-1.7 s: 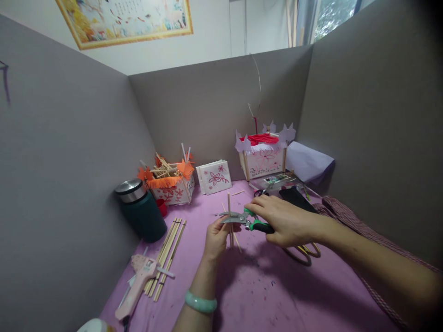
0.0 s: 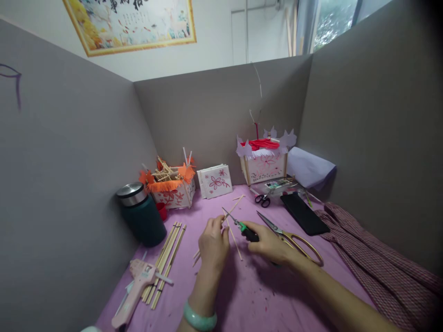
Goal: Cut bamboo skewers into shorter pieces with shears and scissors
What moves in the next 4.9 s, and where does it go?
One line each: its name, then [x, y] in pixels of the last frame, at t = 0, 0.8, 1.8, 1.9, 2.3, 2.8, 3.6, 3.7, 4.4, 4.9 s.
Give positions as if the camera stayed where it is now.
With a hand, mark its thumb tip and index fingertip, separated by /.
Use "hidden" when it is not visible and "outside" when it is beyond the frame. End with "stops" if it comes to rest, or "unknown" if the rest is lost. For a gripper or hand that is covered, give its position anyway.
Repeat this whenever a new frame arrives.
left hand: [224, 225]/[226, 217] [224, 225]/[228, 229] [227, 223]/[231, 231] [228, 223]/[231, 231] [225, 226]/[227, 222] [228, 225]/[231, 231] [226, 227]/[228, 224] [227, 226]/[230, 225] [226, 226]/[227, 223] [229, 225]/[232, 232]
right hand: [252, 247]/[239, 231] [254, 253]/[243, 243] [255, 253]/[242, 242] [256, 253]/[243, 242] [253, 252]/[245, 244] [255, 253]/[241, 243] [254, 254]/[239, 238] [254, 254]/[239, 235] [251, 254]/[238, 241] [258, 256]/[239, 237]

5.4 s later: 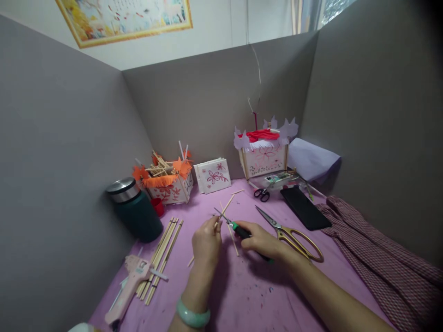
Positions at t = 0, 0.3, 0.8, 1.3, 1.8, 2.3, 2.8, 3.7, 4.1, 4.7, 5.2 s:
green-handled pruning shears: [241, 231] [241, 231] [241, 230] [242, 233] [238, 231] [242, 233] [238, 231] [239, 232] [251, 222] [270, 222] [270, 222]
pair of bamboo sticks: [217, 221] [218, 223] [217, 221] [220, 223] [215, 222] [213, 233] [215, 223] [215, 221] [210, 217] [225, 230] [227, 229]
left hand: [219, 222]/[220, 217] [221, 220]/[225, 225] [219, 221]/[223, 222] [221, 222]/[224, 228] [217, 222]/[220, 221] [222, 222]/[226, 230] [218, 222]/[219, 223] [218, 222]/[221, 224] [209, 219]/[212, 219] [227, 228]/[231, 233] [234, 228]/[234, 239]
right hand: [244, 247]/[236, 238] [248, 250]/[233, 235] [249, 249]/[237, 240] [248, 253]/[231, 233] [242, 249]/[234, 239] [251, 253]/[231, 234] [244, 249]/[235, 239] [242, 250]/[230, 235] [248, 235]/[252, 218] [240, 226]/[236, 214] [239, 225]/[243, 230]

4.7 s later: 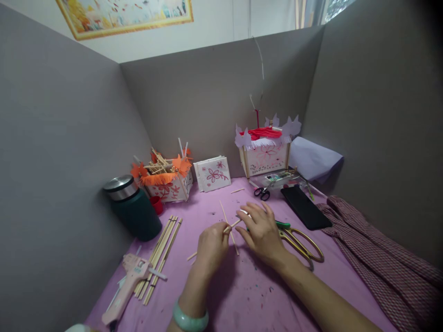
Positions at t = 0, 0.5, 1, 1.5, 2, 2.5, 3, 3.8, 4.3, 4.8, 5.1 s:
green-handled pruning shears: [278, 224] [278, 224] [258, 227] [258, 218] [253, 220] [243, 229] [243, 233] [247, 233] [245, 232] [245, 234] [247, 235]
pair of bamboo sticks: [226, 230] [228, 229] [212, 222] [227, 232] [242, 241] [214, 223] [211, 224] [211, 226] [208, 223] stops
short bamboo offcut: hidden [239, 226] [239, 210] [229, 208] stops
left hand: [228, 228]/[231, 233] [234, 228]/[234, 239] [219, 214]/[222, 217] [246, 232]/[243, 237] [259, 240]/[257, 248] [224, 216]/[228, 219] [224, 219]/[225, 219] [224, 219]/[226, 225] [224, 217]/[223, 217] stops
right hand: [241, 226]/[237, 214] [240, 224]/[244, 229] [249, 228]/[252, 211] [252, 211]/[254, 198] [251, 215]/[245, 206] [249, 241]/[237, 218] [250, 245]/[237, 222] [253, 244]/[238, 228] [252, 244]/[238, 220] [251, 244]/[238, 224] [250, 245]/[240, 235]

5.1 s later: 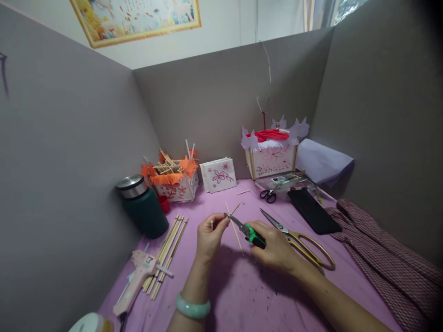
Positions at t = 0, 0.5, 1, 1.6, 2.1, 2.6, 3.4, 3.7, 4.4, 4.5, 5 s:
green-handled pruning shears: [253, 235] [250, 232] [251, 233] [257, 225] [259, 230] [264, 229] stops
pair of bamboo sticks: [213, 225] [214, 227] [215, 227] [212, 229] [214, 234] [215, 232] [225, 229] [225, 230] [225, 231] [225, 231] [223, 236]
single bamboo skewer: [235, 231] [235, 231] [235, 231] [235, 231] [235, 231] [230, 227] [230, 216] [231, 220] [230, 223] [230, 223] [227, 229]
left hand: [228, 218]/[228, 220] [226, 216]/[229, 217] [227, 218]/[230, 222] [217, 211]/[218, 216] [216, 210]/[218, 214] [220, 214]/[221, 218] [234, 220]/[236, 213] [235, 221]/[236, 212] [231, 219]/[235, 213] [233, 219]/[235, 213] [229, 217]/[230, 214]
right hand: [256, 246]/[245, 235] [257, 244]/[244, 223] [256, 245]/[242, 225] [257, 233]/[256, 223] [249, 232]/[256, 226] [247, 240]/[246, 243] [238, 242]/[235, 240] [237, 241]/[232, 244] [236, 242]/[237, 252] [236, 244]/[234, 250] [232, 248]/[233, 259]

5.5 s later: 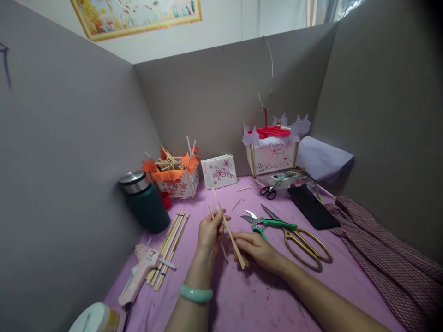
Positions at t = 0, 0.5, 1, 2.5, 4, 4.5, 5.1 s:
green-handled pruning shears: [264, 224] [264, 224] [264, 224] [264, 224] [282, 201] [273, 218] [259, 220]
pair of bamboo sticks: [223, 234] [225, 234] [228, 224] stops
single bamboo skewer: [228, 229] [248, 226] [241, 211] [234, 213] stops
left hand: [225, 211]/[225, 211] [226, 209]/[229, 211] [235, 213]/[238, 213] [238, 215]/[242, 212] [239, 215]/[242, 216] [238, 214]/[241, 215] [238, 216]/[243, 223]
right hand: [236, 239]/[227, 240] [251, 232]/[241, 225] [239, 230]/[236, 235] [237, 239]/[234, 243] [282, 210]/[266, 196] [292, 234]/[267, 212] [281, 232]/[254, 211]

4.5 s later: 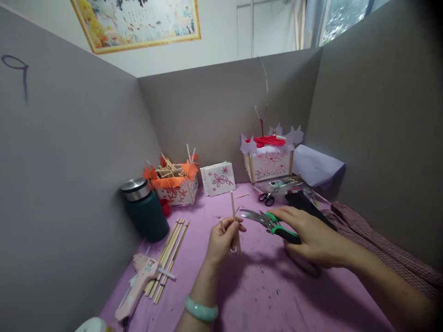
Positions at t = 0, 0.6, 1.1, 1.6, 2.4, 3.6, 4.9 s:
green-handled pruning shears: [273, 224] [260, 225] [260, 225] [260, 226] [252, 233] hidden [258, 233]
pair of bamboo sticks: [227, 232] [227, 233] [226, 233] [228, 237] [203, 255] [218, 227] [216, 252]
single bamboo skewer: [235, 219] [236, 221] [236, 221] [233, 222] [225, 225] [228, 225] [228, 228]
left hand: [238, 221]/[241, 222] [238, 222]/[243, 230] [239, 222]/[244, 231] [235, 218]/[240, 227] [225, 224]/[229, 226] [230, 223]/[231, 232] [232, 224]/[233, 231]
right hand: [291, 239]/[267, 218] [281, 237]/[254, 218] [284, 236]/[258, 221] [280, 241]/[254, 222] [258, 257]/[242, 239] unknown

